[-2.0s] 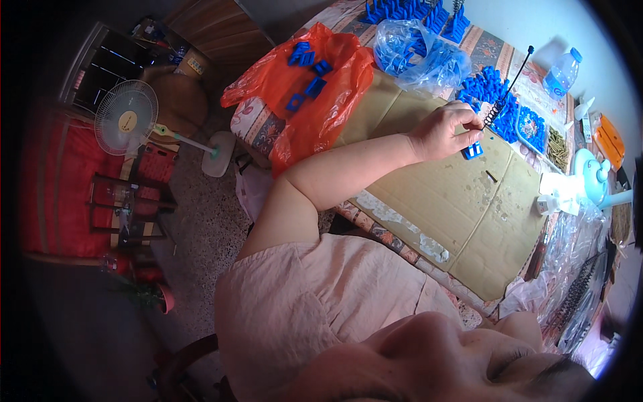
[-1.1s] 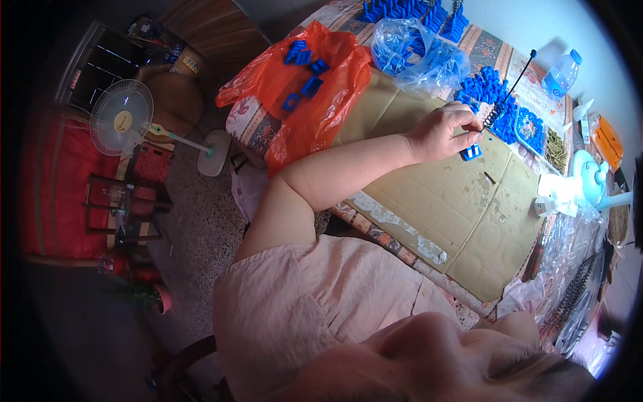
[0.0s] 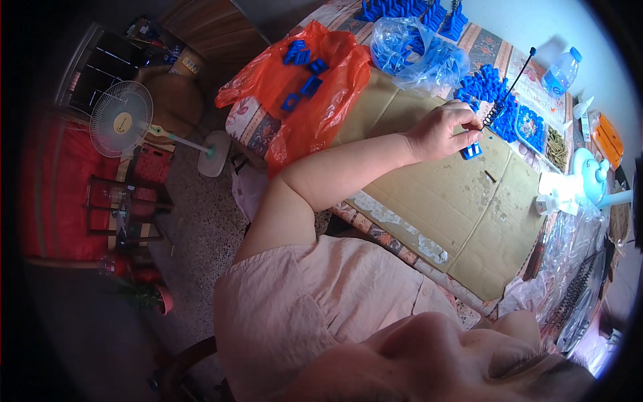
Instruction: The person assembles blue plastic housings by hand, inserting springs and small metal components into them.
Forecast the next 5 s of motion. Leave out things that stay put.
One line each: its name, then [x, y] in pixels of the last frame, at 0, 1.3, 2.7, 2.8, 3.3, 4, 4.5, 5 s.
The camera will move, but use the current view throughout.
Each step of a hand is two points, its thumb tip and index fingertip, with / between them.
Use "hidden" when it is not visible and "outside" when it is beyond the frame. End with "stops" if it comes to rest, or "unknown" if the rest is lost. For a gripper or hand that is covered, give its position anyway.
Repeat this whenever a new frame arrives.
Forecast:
right hand: [544, 314]/[535, 343] [544, 315]/[540, 339] [555, 316]/[556, 335] [546, 317]/[547, 336] [548, 315]/[550, 331] [542, 312]/[546, 326] [542, 317]/[547, 328] [534, 297]/[542, 310]

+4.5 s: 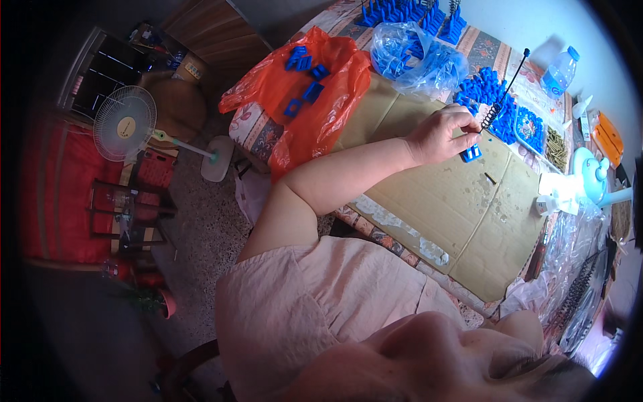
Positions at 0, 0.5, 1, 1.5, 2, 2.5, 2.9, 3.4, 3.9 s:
right hand: [542, 315]/[547, 326] [533, 295]/[542, 307] [529, 304]/[538, 314] [526, 300]/[536, 310] [529, 302]/[541, 309] [519, 301]/[531, 309] [525, 302]/[538, 309] [522, 304]/[536, 309] [522, 307]/[536, 312]

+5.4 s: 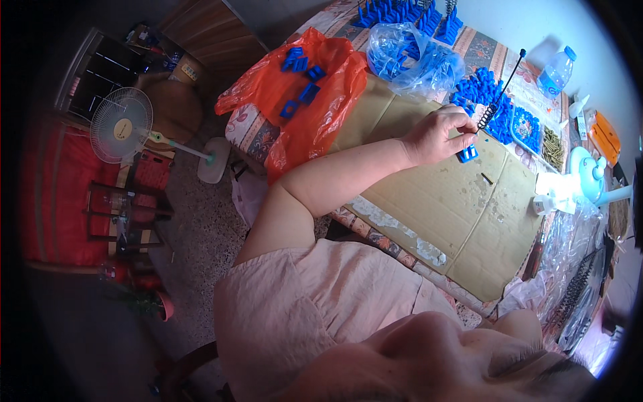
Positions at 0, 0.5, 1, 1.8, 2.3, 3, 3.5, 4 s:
blue plastic housing with black spring rod: [481, 125] [483, 124] [492, 129] [478, 125] [478, 120] [435, 11] [437, 17] [438, 17]
left hand: [474, 140]/[468, 134] [475, 139]/[469, 133] [482, 144]/[478, 138] [473, 138]/[469, 134] [472, 131]/[468, 126] [445, 26]/[438, 25] [442, 30]/[435, 29] [441, 31]/[434, 29]
right hand: [510, 316]/[528, 322] [510, 328]/[530, 337] [591, 291]/[605, 284] [510, 181]/[506, 185] [504, 187]/[498, 199] [486, 193]/[480, 196] [482, 196]/[478, 201] [479, 198]/[475, 204]

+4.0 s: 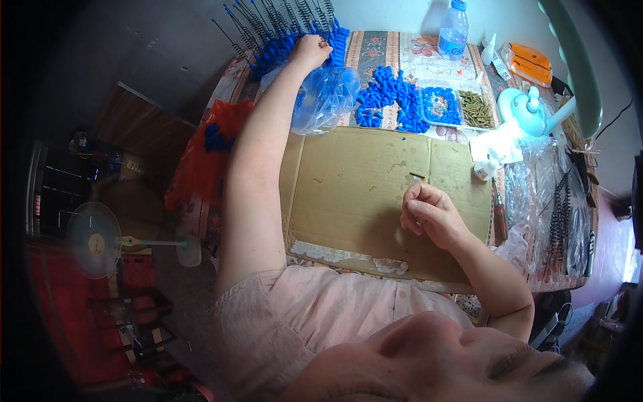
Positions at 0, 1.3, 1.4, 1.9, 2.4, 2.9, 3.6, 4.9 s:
blue plastic housing with black spring rod: [323, 36] [320, 39] [320, 39] [324, 43] [325, 47] [338, 43] [382, 108] [370, 158]
left hand: [330, 49]/[323, 50] [328, 48]/[325, 50] [329, 49]/[325, 51] [333, 64]/[323, 54] [332, 58]/[325, 58] [353, 55]/[351, 57] [396, 135]/[401, 131] [384, 175]/[389, 163]
right hand: [411, 201]/[410, 207] [405, 210]/[406, 213] [405, 210]/[406, 213] [405, 211]/[405, 213] [403, 212]/[404, 214] [403, 212]/[405, 216] [426, 180]/[401, 174] [404, 204]/[402, 178]

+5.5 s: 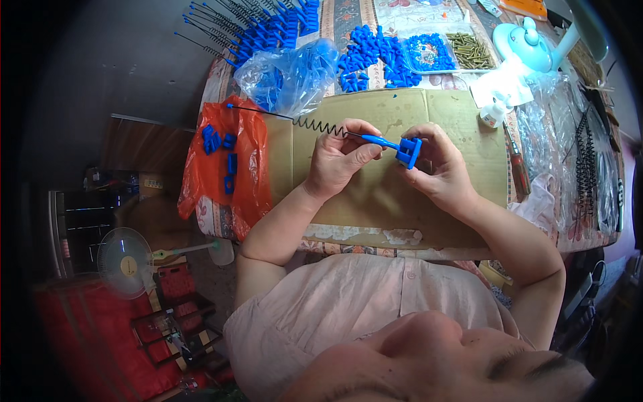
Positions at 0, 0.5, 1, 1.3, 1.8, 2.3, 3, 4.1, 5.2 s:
right hand: [403, 167]/[406, 137] [409, 168]/[410, 139] [418, 145]/[403, 137] [406, 161]/[399, 141] [401, 173]/[403, 140] [409, 153]/[395, 143] [414, 137]/[390, 160] [401, 171]/[404, 144] [398, 175]/[393, 145]

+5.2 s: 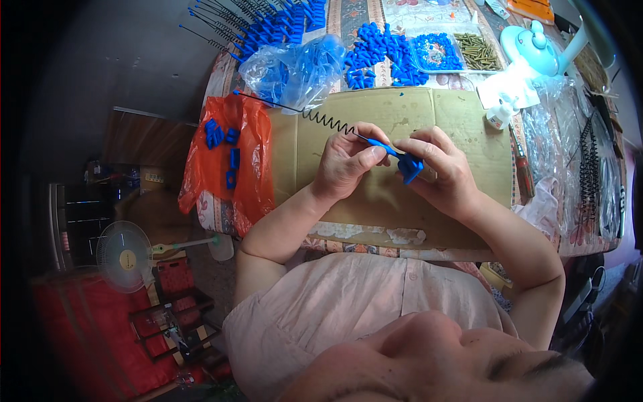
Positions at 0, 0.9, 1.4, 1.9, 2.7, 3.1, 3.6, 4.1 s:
blue plastic housing with black spring rod: [362, 137] [361, 128] [361, 132] [362, 135] [363, 124] [356, 112] [282, 8] [297, 17]
left hand: [378, 151]/[383, 139] [375, 145]/[382, 132] [377, 150]/[383, 137] [378, 150]/[383, 139] [369, 140]/[380, 128] [354, 116]/[363, 109] [296, 12]/[295, 15] [306, 21]/[303, 24]
right hand: [403, 175]/[399, 144] [403, 180]/[407, 126] [403, 182]/[406, 143] [406, 179]/[406, 144] [408, 167]/[406, 134] [415, 152]/[405, 126] unknown

